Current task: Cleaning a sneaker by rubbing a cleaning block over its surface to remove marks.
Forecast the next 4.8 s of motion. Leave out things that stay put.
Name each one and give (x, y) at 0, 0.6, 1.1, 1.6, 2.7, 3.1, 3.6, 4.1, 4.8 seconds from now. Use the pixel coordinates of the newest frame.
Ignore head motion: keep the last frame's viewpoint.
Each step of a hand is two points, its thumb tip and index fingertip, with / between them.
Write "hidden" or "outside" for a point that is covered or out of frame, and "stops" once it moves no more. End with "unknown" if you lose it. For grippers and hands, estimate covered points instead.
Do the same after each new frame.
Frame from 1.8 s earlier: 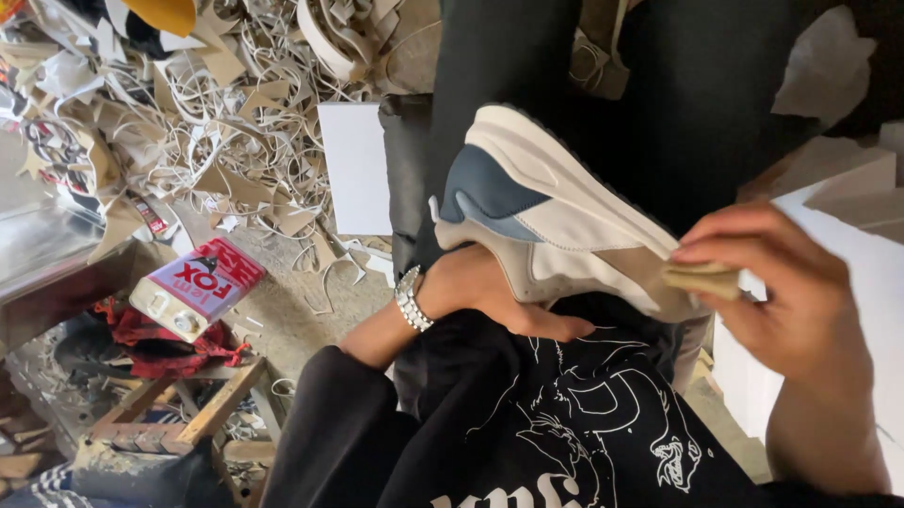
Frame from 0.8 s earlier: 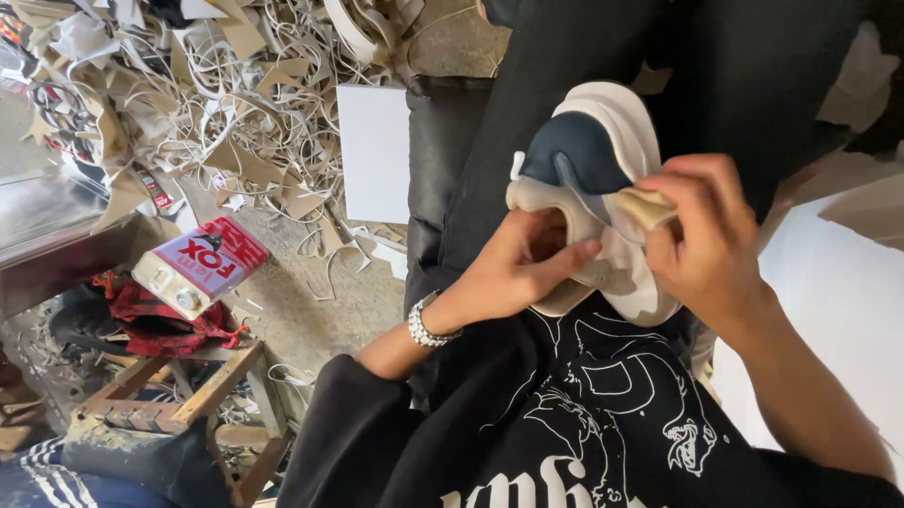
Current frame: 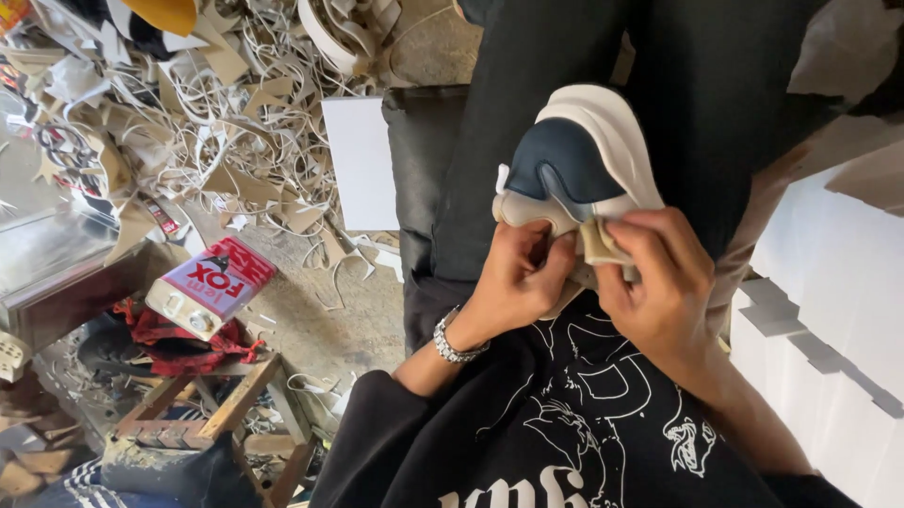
white, navy and beige sneaker: (586, 190) (586, 187) (592, 181) (601, 199) (609, 188) (639, 190) (633, 175) (624, 194) (629, 199)
rolled tan cleaning block: (605, 243) (611, 235) (615, 216) (632, 236) (593, 257) (602, 254) (607, 217) (580, 274) (851, 201)
left hand: (566, 230)/(539, 269) (571, 228)/(543, 263) (581, 223)/(556, 255) (571, 211)/(540, 250) (520, 163)/(574, 183) (549, 170)/(598, 220) (533, 171)/(608, 203) (511, 178)/(606, 193) (517, 152)/(588, 192)
right hand: (597, 214)/(597, 226) (607, 204)/(606, 217) (617, 205)/(618, 211) (618, 228)/(636, 211) (624, 248)/(589, 242) (635, 232)/(607, 228) (644, 204)/(606, 197) (615, 249)/(581, 251) (824, 199)/(842, 180)

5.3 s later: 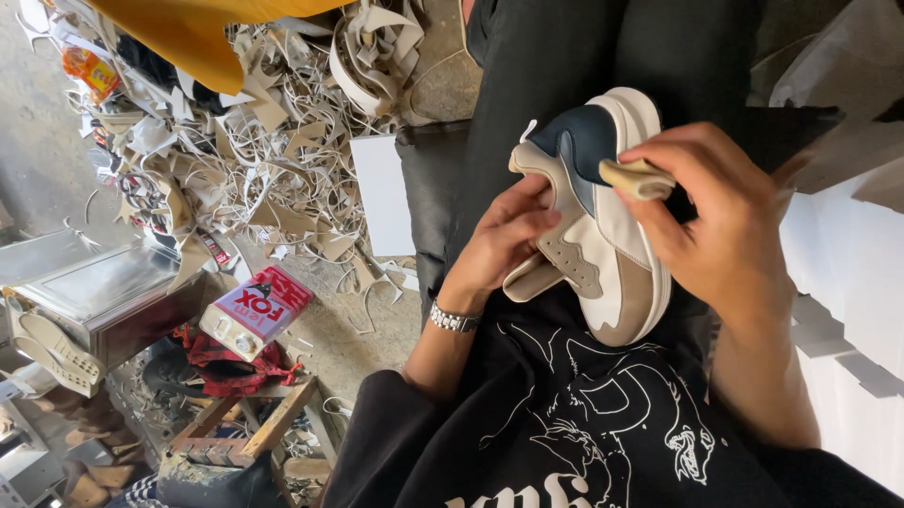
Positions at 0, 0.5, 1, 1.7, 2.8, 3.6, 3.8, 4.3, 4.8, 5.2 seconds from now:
white, navy and beige sneaker: (596, 216) (588, 224) (589, 228) (604, 190) (642, 192) (660, 236) (663, 220) (671, 219) (671, 230) (657, 232)
rolled tan cleaning block: (636, 179) (591, 159) (570, 165) (615, 256) (633, 264) (699, 167) (738, 97) (759, 136) (724, 154) (720, 135)
left hand: (554, 209)/(556, 192) (560, 215)/(568, 207) (562, 215)/(563, 206) (575, 273)/(563, 284) (604, 307)/(635, 206) (667, 189)/(704, 155) (664, 179)/(698, 138) (672, 184)/(706, 158) (672, 188)/(708, 151) (658, 185)/(693, 148)
right hand: (620, 178)/(630, 155) (612, 159)/(590, 149) (609, 164)/(576, 158) (645, 224)/(603, 228) (646, 227)/(616, 231) (709, 141)/(703, 140) (726, 92)/(727, 91) (720, 123)/(742, 109) (720, 128)/(729, 123) (709, 117)/(721, 113)

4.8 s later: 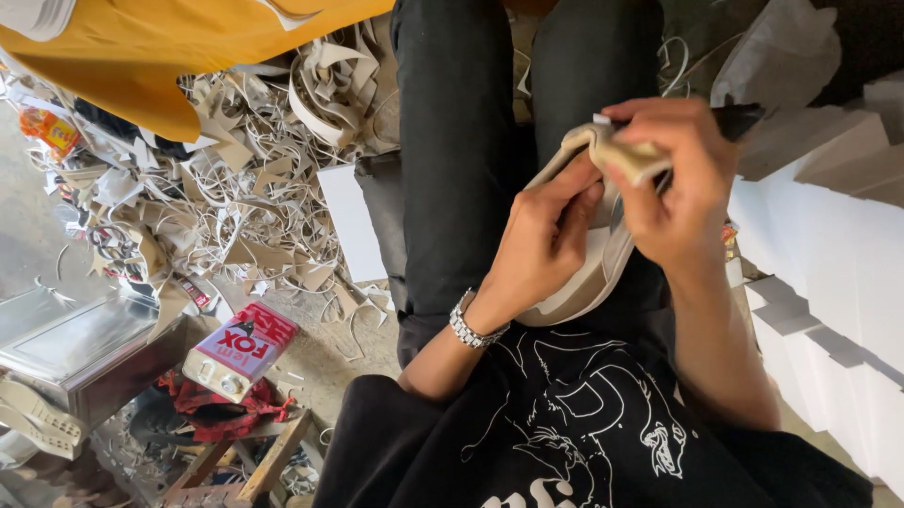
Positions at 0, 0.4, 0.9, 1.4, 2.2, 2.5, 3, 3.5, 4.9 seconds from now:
white, navy and beige sneaker: (600, 233) (589, 236) (599, 212) (580, 222) (590, 227) (597, 231) (601, 244) (599, 248) (605, 257)
rolled tan cleaning block: (630, 159) (625, 142) (616, 207) (618, 161) (640, 299) (650, 301) (722, 358) (712, 381) (642, 323)
left hand: (596, 194)/(621, 157) (584, 192)/(608, 155) (588, 196)/(585, 215) (596, 192)/(581, 192) (613, 297)/(575, 320) (619, 303)/(582, 319) (593, 313)/(568, 334) (615, 325)/(588, 331) (599, 321)/(584, 348)
right hand: (623, 137)/(631, 131) (612, 128)/(623, 124) (628, 185)/(615, 183) (608, 146)/(614, 143) (617, 274)/(623, 271) (630, 274)/(637, 260) (681, 343)/(690, 328) (645, 347)/(670, 341) (622, 289)/(636, 291)

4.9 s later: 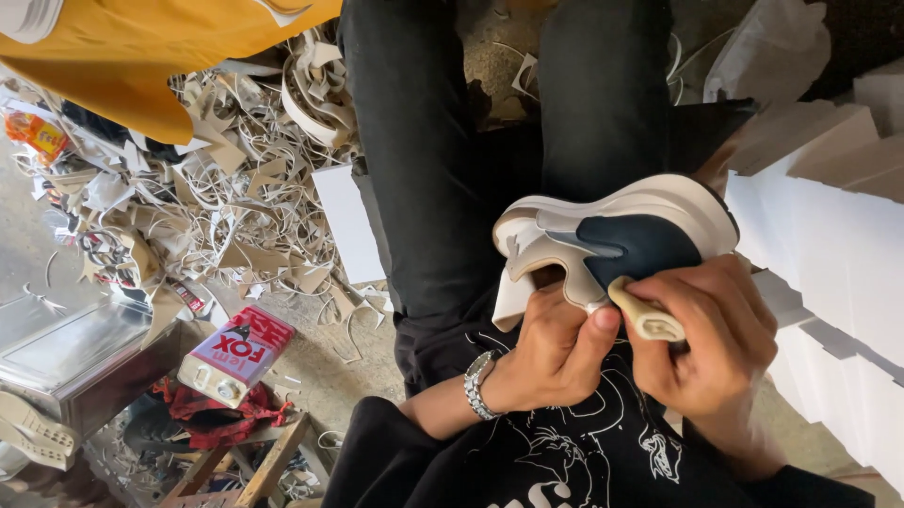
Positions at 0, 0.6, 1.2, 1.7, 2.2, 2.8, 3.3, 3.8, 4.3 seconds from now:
white, navy and beige sneaker: (607, 247) (613, 239) (614, 231) (613, 241) (605, 240) (597, 239) (588, 235) stops
rolled tan cleaning block: (646, 312) (656, 299) (650, 290) (654, 319) (650, 288) (644, 292) (635, 278) stops
left hand: (603, 311)/(587, 338) (609, 297)/(597, 330) (605, 282)/(591, 321) (595, 296)/(576, 332) (600, 303)/(580, 334) (601, 294)/(579, 324) (596, 304)/(570, 329) stops
right hand: (625, 279)/(639, 281) (646, 277)/(649, 273) (640, 265)/(646, 264) (660, 303)/(648, 291) (643, 260)/(649, 265) (628, 264)/(637, 265) (640, 256)/(637, 254) (625, 264)/(623, 267) (618, 261)/(621, 268)

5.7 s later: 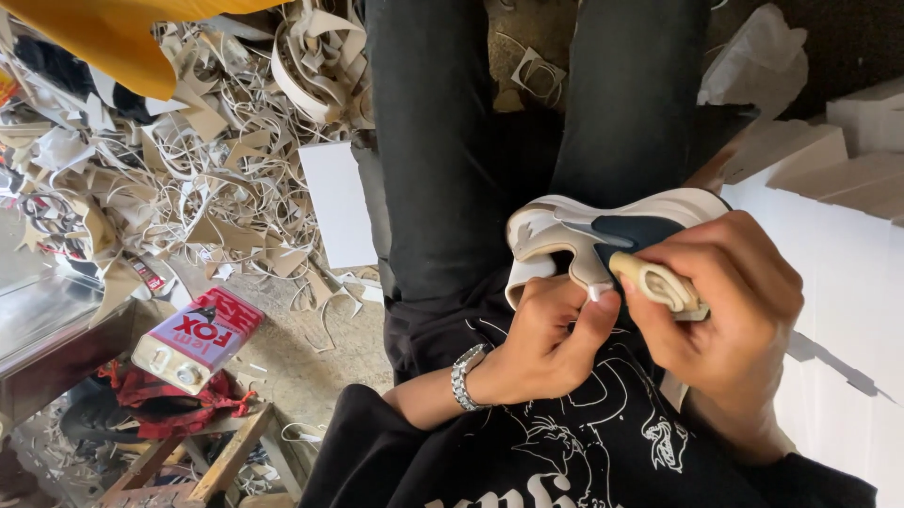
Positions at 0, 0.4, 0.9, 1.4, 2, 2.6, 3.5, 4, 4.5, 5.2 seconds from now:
white, navy and beige sneaker: (600, 240) (603, 232) (637, 219) (601, 252) (579, 225) (596, 242) (590, 233) (594, 236) (595, 232) (582, 228)
rolled tan cleaning block: (658, 284) (671, 273) (639, 325) (699, 289) (637, 290) (697, 285) (681, 281) (695, 239) (695, 247) (654, 281)
left hand: (609, 297)/(581, 334) (621, 271)/(606, 316) (614, 224)/(611, 286) (609, 305)/(563, 314) (588, 274)/(575, 293) (589, 284)/(568, 300) (601, 279)/(572, 299) (606, 286)/(564, 302) (605, 281)/(575, 301) (599, 276)/(573, 299)
right hand: (622, 249)/(643, 258) (651, 237)/(662, 256) (621, 318)/(636, 307) (693, 294)/(687, 260) (611, 266)/(632, 267) (660, 275)/(685, 265) (644, 268)/(672, 266) (651, 243)/(679, 244) (651, 247)/(681, 249) (628, 267)/(655, 276)

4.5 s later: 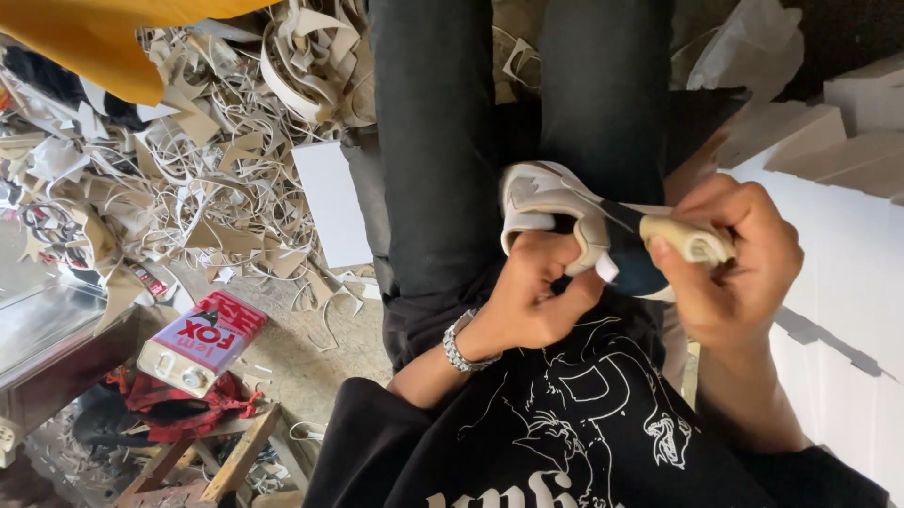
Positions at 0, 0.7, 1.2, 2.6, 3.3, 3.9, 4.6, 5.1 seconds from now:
white, navy and beige sneaker: (586, 226) (573, 222) (574, 221) (614, 241) (607, 240) (605, 223) (606, 215) (600, 209)
rolled tan cleaning block: (688, 238) (647, 273) (653, 271) (700, 327) (655, 321) (651, 316) (690, 268) (658, 277)
left hand: (598, 275)/(568, 296) (592, 269)/(566, 293) (588, 275)/(571, 297) (608, 331)/(593, 360) (601, 318)/(580, 350) (598, 300)/(582, 335) (601, 292)/(579, 328) (599, 282)/(580, 320)
right hand: (644, 239)/(675, 240) (621, 260)/(647, 268) (624, 257)/(655, 273) (667, 320)/(691, 309) (622, 282)/(643, 289) (626, 267)/(649, 277) (631, 241)/(660, 250) (623, 244)/(646, 251)

